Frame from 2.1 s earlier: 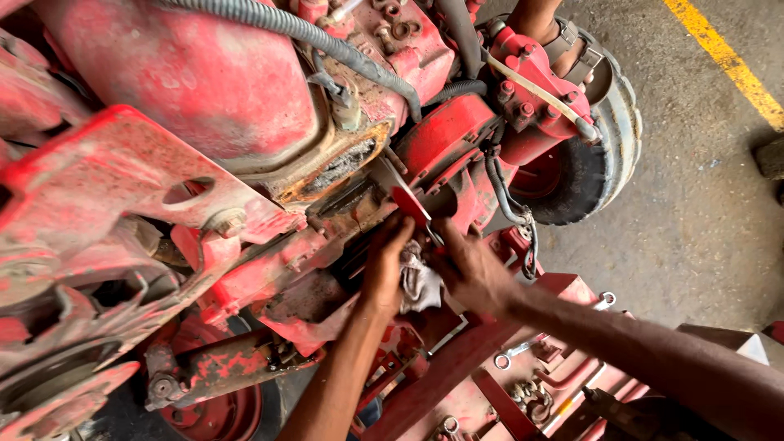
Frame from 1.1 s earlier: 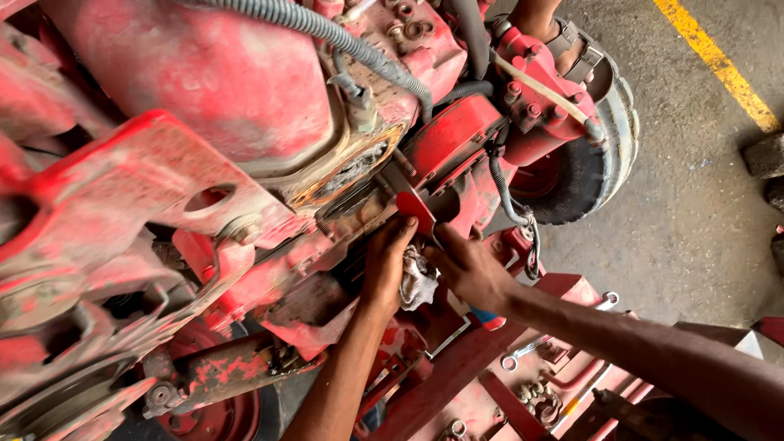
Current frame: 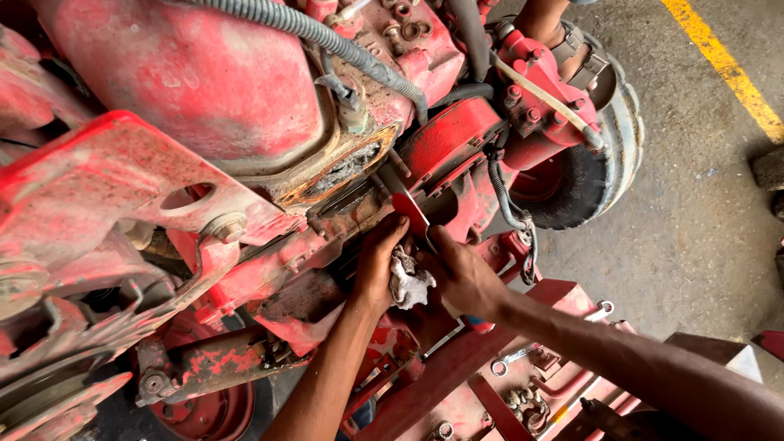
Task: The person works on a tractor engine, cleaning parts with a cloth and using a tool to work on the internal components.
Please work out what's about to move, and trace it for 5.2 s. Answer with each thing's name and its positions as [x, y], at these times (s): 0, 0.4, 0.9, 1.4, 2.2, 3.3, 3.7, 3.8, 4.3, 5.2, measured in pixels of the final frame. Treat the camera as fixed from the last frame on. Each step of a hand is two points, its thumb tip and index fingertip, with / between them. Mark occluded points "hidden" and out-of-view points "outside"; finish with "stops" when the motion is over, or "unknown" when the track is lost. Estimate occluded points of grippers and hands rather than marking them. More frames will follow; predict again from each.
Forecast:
scraper with red and blue handle: [428, 238] [427, 239] [434, 242] [432, 237] [420, 239] [431, 242] [433, 241] [432, 244] [414, 262] [411, 253]
dirty white cloth rag: [409, 281] [405, 281] [407, 290] [404, 282] [397, 286] [414, 284] [414, 282] [413, 286] [389, 304] [386, 288]
left hand: [404, 217]/[405, 231] [403, 221]/[406, 237] [407, 226]/[413, 228] [403, 219]/[407, 227] [393, 224]/[400, 230] [401, 220]/[403, 233] [404, 222]/[403, 234] [401, 222]/[400, 237] [384, 242]/[384, 268] [378, 229]/[384, 248]
right hand: [417, 255]/[428, 247] [422, 257]/[430, 257] [431, 255]/[436, 255] [430, 252]/[434, 247] [419, 254]/[428, 249] [423, 248]/[434, 250] [424, 249]/[436, 253] [427, 248]/[432, 255] [409, 272]/[420, 279] [406, 263]/[414, 261]

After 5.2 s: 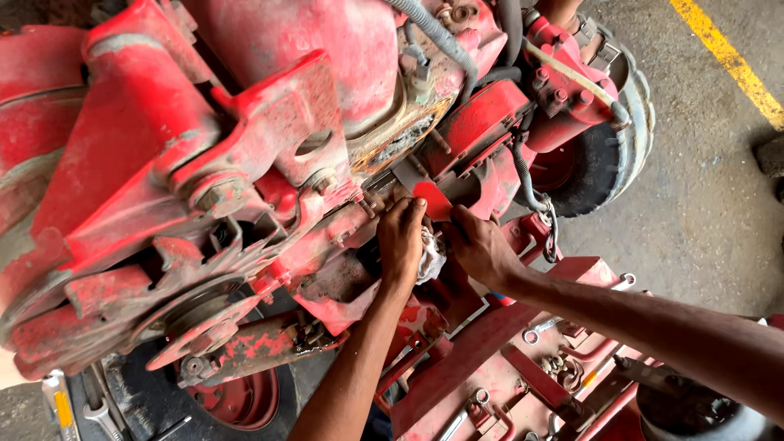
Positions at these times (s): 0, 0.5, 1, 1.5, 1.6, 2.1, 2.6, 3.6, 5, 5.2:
scraper with red and blue handle: [450, 219] [448, 223] [423, 250] [411, 262] [410, 263] [414, 282] [478, 304] outside outside outside
dirty white cloth rag: [429, 254] [425, 259] [409, 288] [396, 295] [396, 297] [391, 324] [393, 331] outside outside outside
left hand: [418, 198]/[422, 217] [412, 202]/[418, 225] [387, 222]/[396, 244] [382, 232]/[384, 250] [379, 234]/[383, 253] [377, 256]/[388, 272] [381, 259]/[395, 258] outside outside outside
right hand: [445, 230]/[452, 228] [440, 234]/[448, 229] [422, 256]/[419, 244] [411, 261]/[421, 265] [410, 257]/[415, 261] [410, 269]/[411, 277] [460, 291]/[461, 300] outside [542, 401]/[570, 387] [569, 406]/[578, 395]

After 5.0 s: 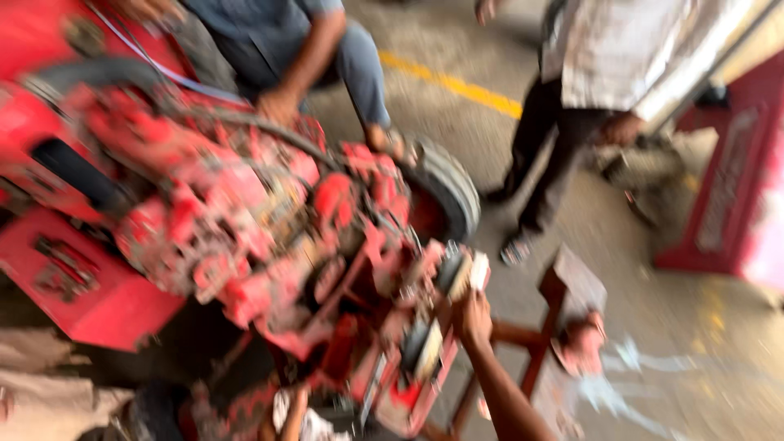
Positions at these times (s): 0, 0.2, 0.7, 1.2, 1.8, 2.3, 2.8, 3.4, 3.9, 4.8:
scraper with red and blue handle: [469, 306] [459, 312] [410, 207] stops
dirty white cloth rag: [312, 424] [315, 411] [305, 414] [314, 418] outside [381, 432] outside outside outside [234, 297]
left hand: [292, 359]/[299, 358] [288, 365]/[296, 362] [261, 390]/[295, 354] [275, 398]/[283, 384] [385, 403]/[390, 392] [387, 414]/[394, 400] [391, 408]/[399, 393] outside outside [220, 217]/[223, 211]
right hand: [456, 299]/[470, 285] [469, 292]/[475, 286] [329, 419]/[324, 381] [395, 391]/[391, 376] outside [344, 439]/[350, 420] outside outside outside [270, 261]/[267, 251]

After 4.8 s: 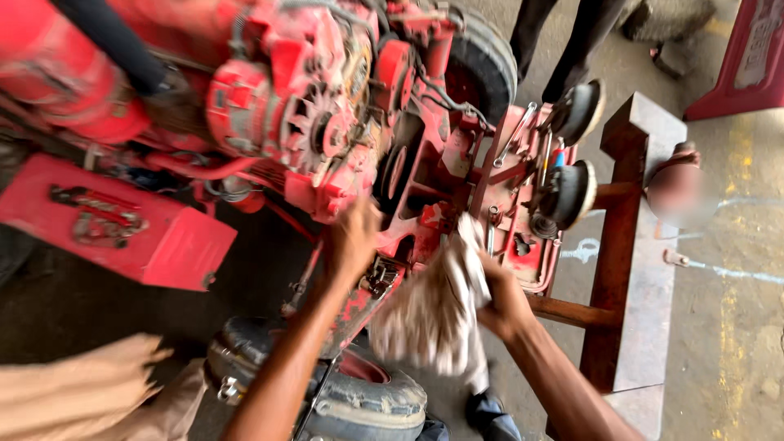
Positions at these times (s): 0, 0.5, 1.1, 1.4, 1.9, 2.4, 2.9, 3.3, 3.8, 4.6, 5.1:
dirty white cloth rag: [439, 306] [384, 104] [401, 168] [395, 111] [394, 118] [396, 102] [396, 85] [390, 143] [414, 122] [385, 128] [383, 105]
left hand: [385, 215]/[380, 207] [366, 175]/[366, 160] [370, 180]/[367, 176] [371, 180]/[368, 176] [371, 172]/[369, 166] [370, 174]/[369, 168] [370, 176]/[368, 172] [372, 174]/[370, 168] [371, 183]/[366, 179] [371, 181]/[367, 178] [364, 189]/[363, 182]
right hand: [476, 256]/[459, 244] [383, 113]/[383, 103] [379, 120]/[380, 121] [381, 114]/[379, 116] [378, 123]/[380, 126] [380, 115]/[378, 109] [388, 102]/[388, 88] [386, 93]/[390, 88] [427, 84]/[423, 84] [392, 111]/[387, 108] [377, 126]/[381, 121]

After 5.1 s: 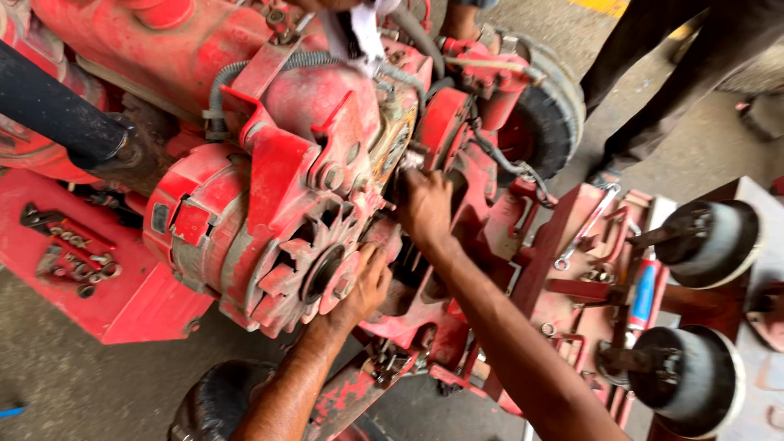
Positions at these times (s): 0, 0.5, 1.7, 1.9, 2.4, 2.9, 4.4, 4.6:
dirty white cloth rag: [410, 163] [413, 215] [422, 243] [421, 234] [417, 234] [416, 239] [418, 253] [418, 265]
left hand: [374, 279]/[373, 270] [376, 268]/[373, 263] [380, 271]/[376, 265] [371, 272]/[369, 267] [369, 266]/[371, 259] [379, 266]/[376, 258] [367, 272]/[372, 258] [358, 273]/[371, 257]
right hand: [400, 189]/[406, 182] [413, 176]/[412, 167] [413, 201]/[412, 186] [412, 199]/[416, 193] [407, 204]/[393, 194] [399, 203]/[395, 195] [447, 225]/[428, 219] [432, 225]/[432, 225]

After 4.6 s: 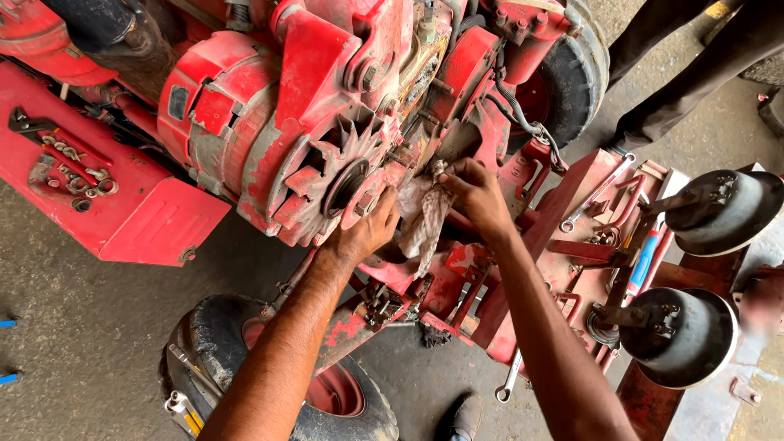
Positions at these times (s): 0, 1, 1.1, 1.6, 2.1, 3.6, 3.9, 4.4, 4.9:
dirty white cloth rag: [425, 212] [478, 147] [481, 147] [436, 93] [476, 154] [479, 153] [460, 153] [431, 154] [412, 210]
left hand: [362, 216]/[377, 201] [379, 207]/[379, 203] [383, 209]/[380, 205] [381, 211]/[380, 206] [384, 211]/[384, 200] [370, 209]/[371, 203] [369, 208]/[373, 204] [371, 210]/[374, 204] [369, 220]/[373, 207]
right hand: [444, 172]/[443, 173] [424, 116]/[424, 110] [426, 115]/[427, 108] [433, 103]/[437, 103] [426, 117]/[426, 111] [424, 123]/[427, 123] [422, 125]/[426, 101] [431, 134]/[446, 131] [417, 129]/[420, 123]

